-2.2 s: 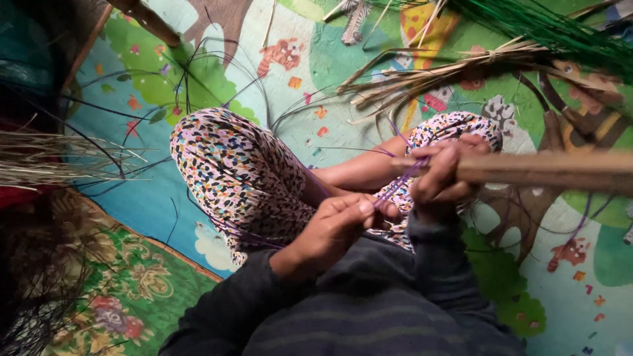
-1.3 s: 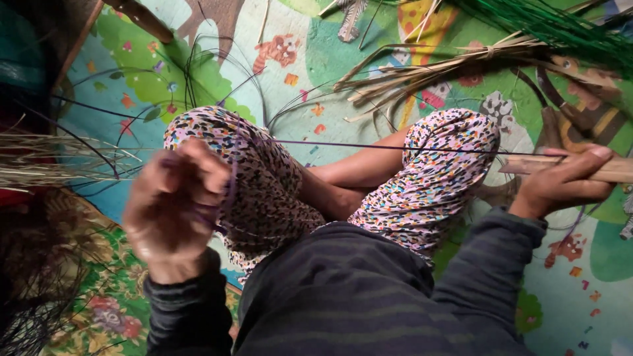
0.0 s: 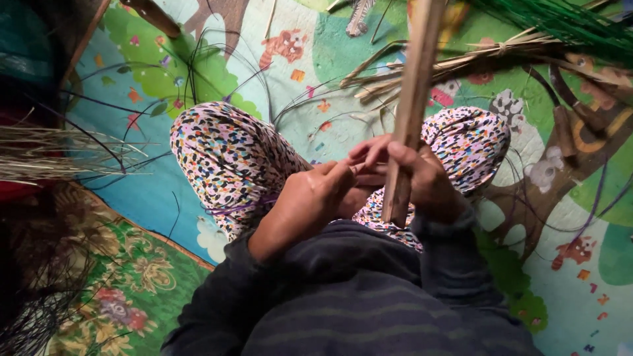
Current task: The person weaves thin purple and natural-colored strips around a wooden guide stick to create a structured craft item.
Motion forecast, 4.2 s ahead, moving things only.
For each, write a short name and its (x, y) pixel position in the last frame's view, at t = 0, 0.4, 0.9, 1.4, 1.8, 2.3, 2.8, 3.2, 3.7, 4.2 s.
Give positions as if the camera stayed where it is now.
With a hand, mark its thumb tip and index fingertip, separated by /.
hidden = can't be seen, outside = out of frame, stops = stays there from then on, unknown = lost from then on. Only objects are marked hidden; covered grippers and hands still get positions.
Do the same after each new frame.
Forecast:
flat wooden stick: (413, 104) (388, 93) (428, 68) (485, 62) (560, 82) (437, 108) (401, 95) (411, 85) (448, 71) (478, 61)
bunch of thin purple strips: (354, 170) (338, 175) (361, 182) (305, 153) (31, 147) (357, 177) (348, 172) (361, 187) (257, 176) hidden
left hand: (351, 187)/(345, 184) (343, 188)/(338, 184) (349, 210)/(346, 214) (171, 236)/(180, 251) (60, 171)/(92, 187) (364, 182)/(363, 170) (357, 200)/(347, 197) (364, 226)/(356, 229) (128, 266)/(137, 264) unknown
right hand: (393, 145)/(369, 164) (352, 169)/(336, 167) (389, 107)/(377, 135) (447, 91)/(434, 109) (512, 97)/(491, 104) (387, 157)/(375, 176) (361, 161)/(359, 183) (372, 131)/(369, 146) (413, 106)/(408, 124) (417, 103)/(416, 115)

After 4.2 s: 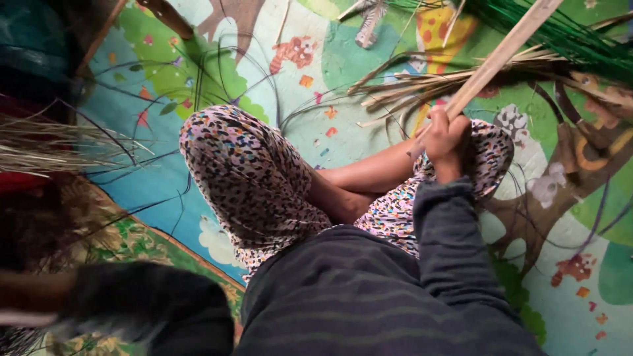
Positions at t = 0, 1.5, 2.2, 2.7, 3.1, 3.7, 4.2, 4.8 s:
flat wooden stick: (487, 73) (426, 95) (406, 88) (433, 81) (432, 80) (539, 84) (468, 76) (423, 69)
bunch of thin purple strips: (305, 105) (317, 101) (321, 94) (374, 120) (379, 114) (356, 109) (359, 111) (366, 116)
right hand: (424, 112)/(423, 123) (388, 135)/(391, 135) (370, 124)/(367, 137) (381, 116)/(380, 131) (375, 117)/(377, 131) (503, 107)/(481, 108) (427, 101)/(416, 115) (404, 81)/(390, 105)

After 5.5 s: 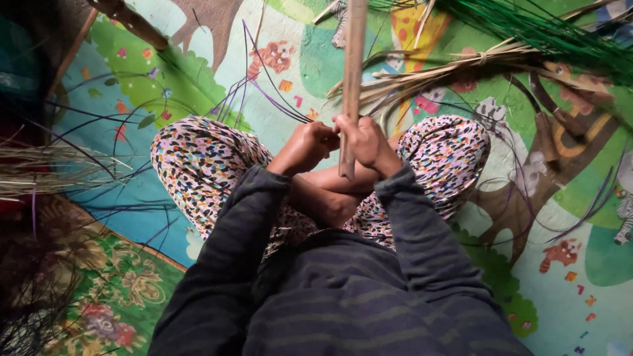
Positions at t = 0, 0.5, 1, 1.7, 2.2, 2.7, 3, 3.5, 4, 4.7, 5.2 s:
flat wooden stick: (352, 79) (344, 71) (436, 52) (507, 64) (356, 130) (452, 71) (519, 65) (594, 89) (469, 86) (358, 88) (355, 74)
bunch of thin purple strips: (331, 131) (329, 129) (320, 145) (317, 149) (331, 179) (353, 168) (355, 180) (315, 188) (317, 136) (327, 143) (331, 151)
left hand: (335, 146)/(335, 146) (334, 143)/(328, 150) (301, 157)/(295, 162) (306, 143)/(307, 155) (326, 157)/(326, 166) (343, 162)/(345, 169) (337, 183)/(334, 191) (290, 196)/(287, 207) (324, 155)/(319, 160) (335, 167)/(334, 159) (329, 165)/(323, 171)
right hand: (336, 115)/(335, 139) (340, 109)/(350, 125) (417, 75)/(419, 98) (478, 93)/(495, 79) (331, 155)/(332, 159) (387, 103)/(405, 104) (458, 88)/(480, 75) (577, 80)/(571, 92) (439, 115)/(419, 118) (338, 128)/(337, 144) (338, 111)/(347, 122)

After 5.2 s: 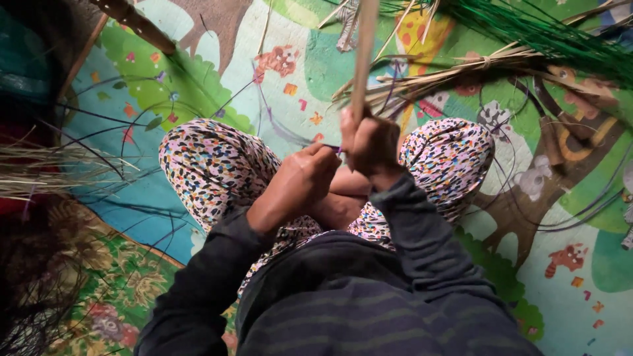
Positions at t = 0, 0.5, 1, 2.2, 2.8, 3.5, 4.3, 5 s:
flat wooden stick: (361, 74) (479, 51) (466, 62) (442, 68) (544, 68) (348, 99) (353, 77) (532, 54)
bunch of thin purple strips: (336, 149) (309, 170) (326, 109) (342, 143) (273, 127) (336, 160) (326, 165) (245, 95)
left hand: (334, 163)/(328, 169) (276, 194)/(272, 201) (277, 92)/(272, 77) (287, 159)/(301, 175) (239, 131)/(238, 140) (331, 168)/(330, 174) (319, 177)/(315, 195) (133, 126)/(131, 138)
right hand: (343, 110)/(352, 121) (450, 66)/(445, 91) (433, 95)/(429, 120) (411, 95)/(400, 118) (512, 87)/(506, 111) (347, 120)/(343, 146) (338, 99)/(342, 129) (508, 59)/(492, 76)

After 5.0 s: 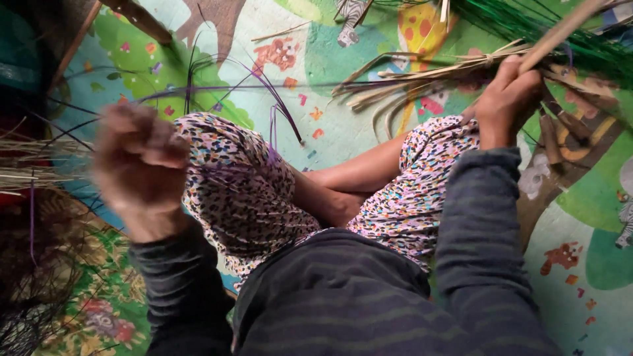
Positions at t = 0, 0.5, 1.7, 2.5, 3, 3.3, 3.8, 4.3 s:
flat wooden stick: (539, 51) (415, 89) (460, 54) (438, 75) (380, 85) (381, 88) (356, 100) (348, 78)
bunch of thin purple strips: (247, 89) (314, 153) (288, 99) (319, 118) (319, 132) (310, 124) (328, 167) (330, 176)
left hand: (133, 118)/(131, 131) (303, 139)/(311, 152) (146, 154)/(156, 166) (312, 138)/(317, 142) (311, 143)/(317, 148) (314, 143)/(316, 143) (317, 183)/(317, 185) (330, 189)/(323, 192)
right hand: (515, 56)/(497, 73) (330, 154)/(327, 151) (426, 71)/(423, 92) (426, 91)/(405, 104) (367, 106)/(362, 119) (365, 111)/(358, 123) (341, 136)/(333, 151) (332, 110)/(331, 142)

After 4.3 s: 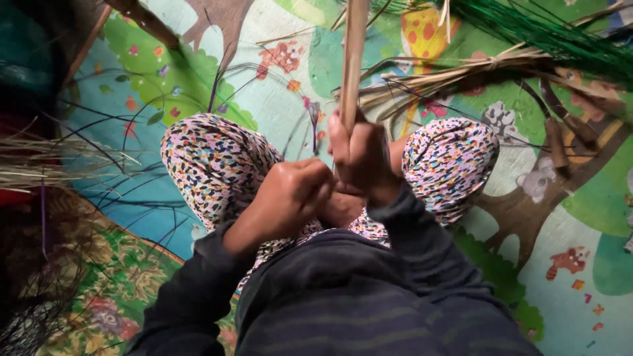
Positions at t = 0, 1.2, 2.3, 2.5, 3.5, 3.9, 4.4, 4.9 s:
flat wooden stick: (351, 79) (376, 65) (415, 60) (459, 55) (419, 125) (415, 119) (392, 117) (498, 74)
bunch of thin purple strips: (332, 176) (344, 100) (340, 158) (339, 158) (348, 180) (343, 166) (354, 171) (359, 165)
left hand: (333, 189)/(325, 192) (336, 117)/(345, 115) (319, 186)/(320, 184) (292, 197)/(288, 209) (340, 194)/(340, 201) (341, 181)/(345, 180) (353, 185)/(355, 181) (337, 184)/(339, 183)
right hand: (335, 111)/(333, 143) (357, 91)/(360, 93) (398, 76)/(398, 84) (440, 65)/(438, 82) (411, 166)/(395, 182) (380, 163)/(373, 170) (356, 165)/(357, 179) (450, 103)/(442, 111)

